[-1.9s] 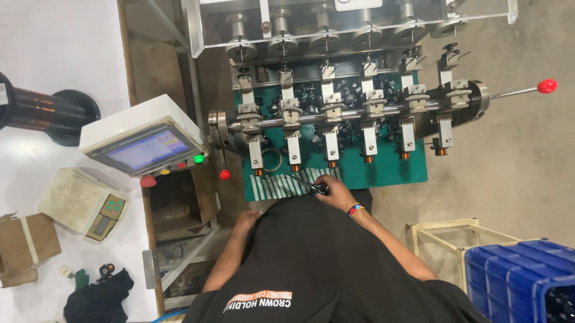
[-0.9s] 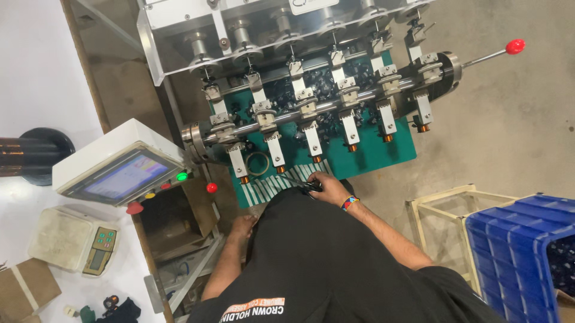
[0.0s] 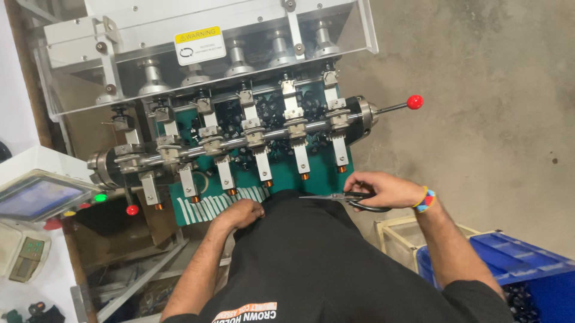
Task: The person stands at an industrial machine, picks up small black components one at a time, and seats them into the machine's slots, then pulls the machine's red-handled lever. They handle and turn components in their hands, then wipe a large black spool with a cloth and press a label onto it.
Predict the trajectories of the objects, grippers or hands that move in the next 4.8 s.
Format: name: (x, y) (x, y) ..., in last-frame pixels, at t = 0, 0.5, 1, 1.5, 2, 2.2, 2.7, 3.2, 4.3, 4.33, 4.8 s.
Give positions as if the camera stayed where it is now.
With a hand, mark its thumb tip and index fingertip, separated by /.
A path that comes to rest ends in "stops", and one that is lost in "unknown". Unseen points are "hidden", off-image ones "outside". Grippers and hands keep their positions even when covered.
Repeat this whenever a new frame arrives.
black-handled scissors: (346, 197) (417, 93) (369, 96) (379, 95) (344, 104) (325, 109) (311, 107) (302, 115) (278, 155) (278, 157) (293, 178)
left hand: (261, 213)/(262, 213) (313, 119)/(310, 118) (328, 90)/(319, 95) (337, 91)/(329, 97) (287, 91)/(278, 99) (290, 99)/(282, 105) (254, 93)/(245, 102) (269, 103)/(261, 109) (197, 114)/(195, 112) (194, 111)/(193, 110) (191, 117)/(189, 115)
right hand: (356, 203)/(346, 192) (418, 119)/(420, 81) (377, 111)/(373, 88) (393, 102)/(385, 85) (353, 121)/(352, 93) (335, 121)/(332, 98) (326, 123)/(319, 95) (317, 126)/(306, 103) (291, 163)/(280, 144) (292, 166)/(280, 146) (303, 189)/(292, 169)

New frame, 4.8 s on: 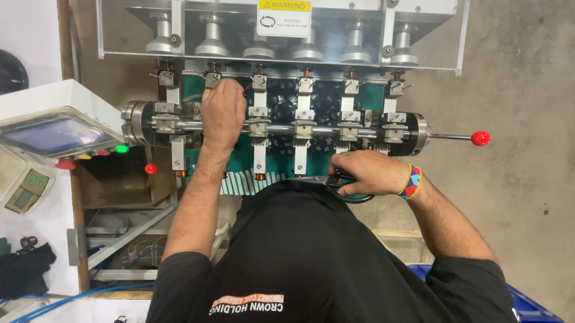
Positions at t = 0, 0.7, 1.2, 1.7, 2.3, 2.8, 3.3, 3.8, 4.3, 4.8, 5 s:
black-handled scissors: (332, 181) (307, 141) (237, 116) (239, 117) (195, 135) (261, 208) hidden hidden hidden hidden hidden
left hand: (243, 92)/(241, 89) (245, 86)/(241, 87) (215, 91)/(208, 93) (175, 82)/(171, 86) (141, 71)/(135, 69) (164, 90)/(162, 89) (207, 102)/(198, 95) (244, 85)/(242, 80) (256, 79)/(254, 78) (255, 95)/(255, 96) (267, 93)/(266, 93)
right hand: (341, 195)/(333, 172) (320, 167)/(313, 134) (247, 130)/(244, 101) (247, 135)/(244, 102) (208, 150)/(193, 125) (271, 217)/(266, 204) (320, 150)/(333, 140) (326, 183)/(328, 175) (348, 205)/(348, 199) (335, 203)/(335, 199) (332, 202)/(332, 198)

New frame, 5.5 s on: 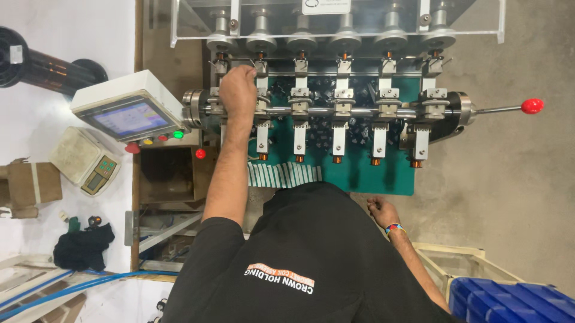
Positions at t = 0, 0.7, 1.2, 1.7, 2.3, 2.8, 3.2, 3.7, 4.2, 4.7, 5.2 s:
small black bobbin with copper winding: (417, 164) (417, 164) (417, 164) (417, 164) (417, 164) (417, 164) (417, 164) (417, 164) (412, 166) (323, 196) (297, 210)
left hand: (255, 72)/(251, 71) (223, 70)/(212, 72) (217, 74)/(218, 73) (340, 73)/(332, 68) (387, 76)/(368, 75) (403, 81)/(385, 81) (417, 147)/(426, 144) (401, 163)/(400, 169) (385, 194)/(385, 186) (318, 202)/(325, 188) (292, 209)/(302, 199)
right hand: (368, 201)/(367, 198) (375, 201)/(373, 199) (372, 198)/(371, 197) (379, 200)/(378, 197) (409, 220)/(408, 218) (404, 222)/(402, 218) (410, 215)/(409, 211) (416, 187)/(415, 177) (411, 164)/(400, 177) (332, 183)/(335, 205) (310, 199)/(310, 202)

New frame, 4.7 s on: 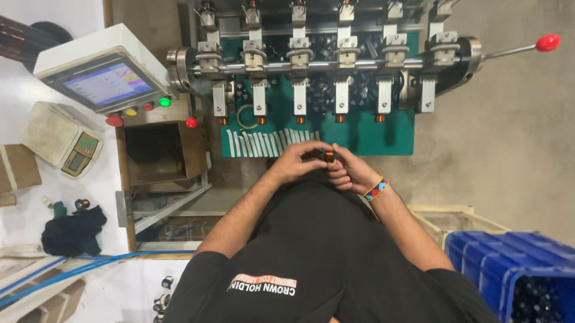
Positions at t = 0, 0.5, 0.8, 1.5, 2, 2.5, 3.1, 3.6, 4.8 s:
small black bobbin with copper winding: (329, 156) (303, 172) (316, 146) (300, 147) (289, 152) (298, 146) (291, 146) (316, 154) hidden
white tape strip: (317, 136) (317, 136) (316, 145) (314, 167) (313, 184) (305, 163) (297, 155) (318, 154) hidden
left hand: (323, 164)/(330, 148) (296, 172)/(305, 162) (313, 154)/(317, 139) (301, 154)/(297, 143) (289, 158)/(285, 147) (295, 160)/(296, 138) (287, 154)/(290, 140) (311, 163)/(317, 139) (364, 122)/(364, 125)
right hand: (336, 143)/(340, 166) (314, 161)/(314, 164) (312, 167)/(311, 173) (330, 140)/(328, 130) (315, 172)/(314, 170) (302, 154)/(301, 145) (302, 169)/(302, 169) (326, 154)/(323, 146) (385, 130)/(380, 120)

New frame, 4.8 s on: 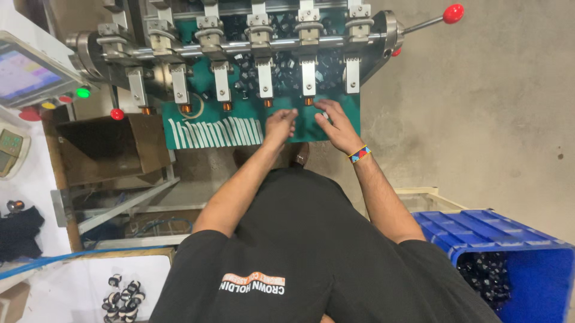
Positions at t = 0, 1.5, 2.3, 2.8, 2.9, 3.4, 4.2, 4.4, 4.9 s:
small black bobbin with copper winding: (308, 101) (244, 134) (230, 147) (223, 137) (225, 135) (233, 133) (276, 143) (293, 160) (330, 121)
white tape strip: hidden hidden hidden (254, 157) (257, 155) (254, 137) (288, 156) (296, 160) hidden
left hand: (299, 106)/(300, 110) (248, 143)/(251, 128) (234, 154)/(228, 141) (226, 147)/(217, 119) (226, 147)/(222, 121) (226, 139)/(232, 125) (270, 150)/(276, 141) (288, 162)/(292, 161) (281, 99)/(281, 99)
right hand: (318, 113)/(315, 104) (250, 140)/(253, 147) (247, 116)/(248, 111) (231, 147)/(229, 137) (230, 138)/(229, 126) (241, 146)/(242, 144) (278, 153)/(274, 135) (295, 163)/(290, 149) (313, 119)/(321, 109)

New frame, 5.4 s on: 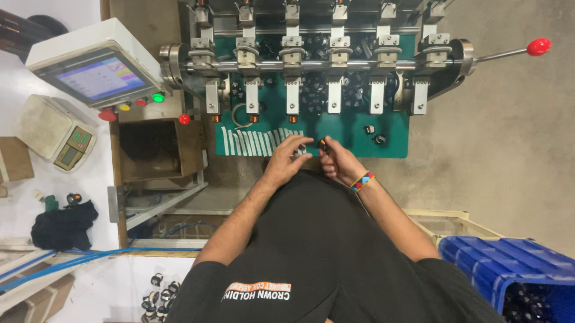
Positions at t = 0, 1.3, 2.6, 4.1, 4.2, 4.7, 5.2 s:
small black bobbin with copper winding: (323, 144) (325, 136) (265, 152) (309, 146) (306, 151) (290, 154) (352, 150)
left hand: (313, 157)/(314, 140) (318, 144)/(317, 131) (263, 157)/(261, 151) (301, 150)/(311, 142) (299, 154)/(307, 139) (289, 166)/(292, 131) (297, 133)/(306, 116)
right hand: (327, 137)/(323, 154) (326, 171)/(324, 177) (292, 127)/(295, 121) (319, 144)/(318, 138) (313, 142)/(313, 134) (297, 152)/(297, 145) (350, 147)/(351, 144)

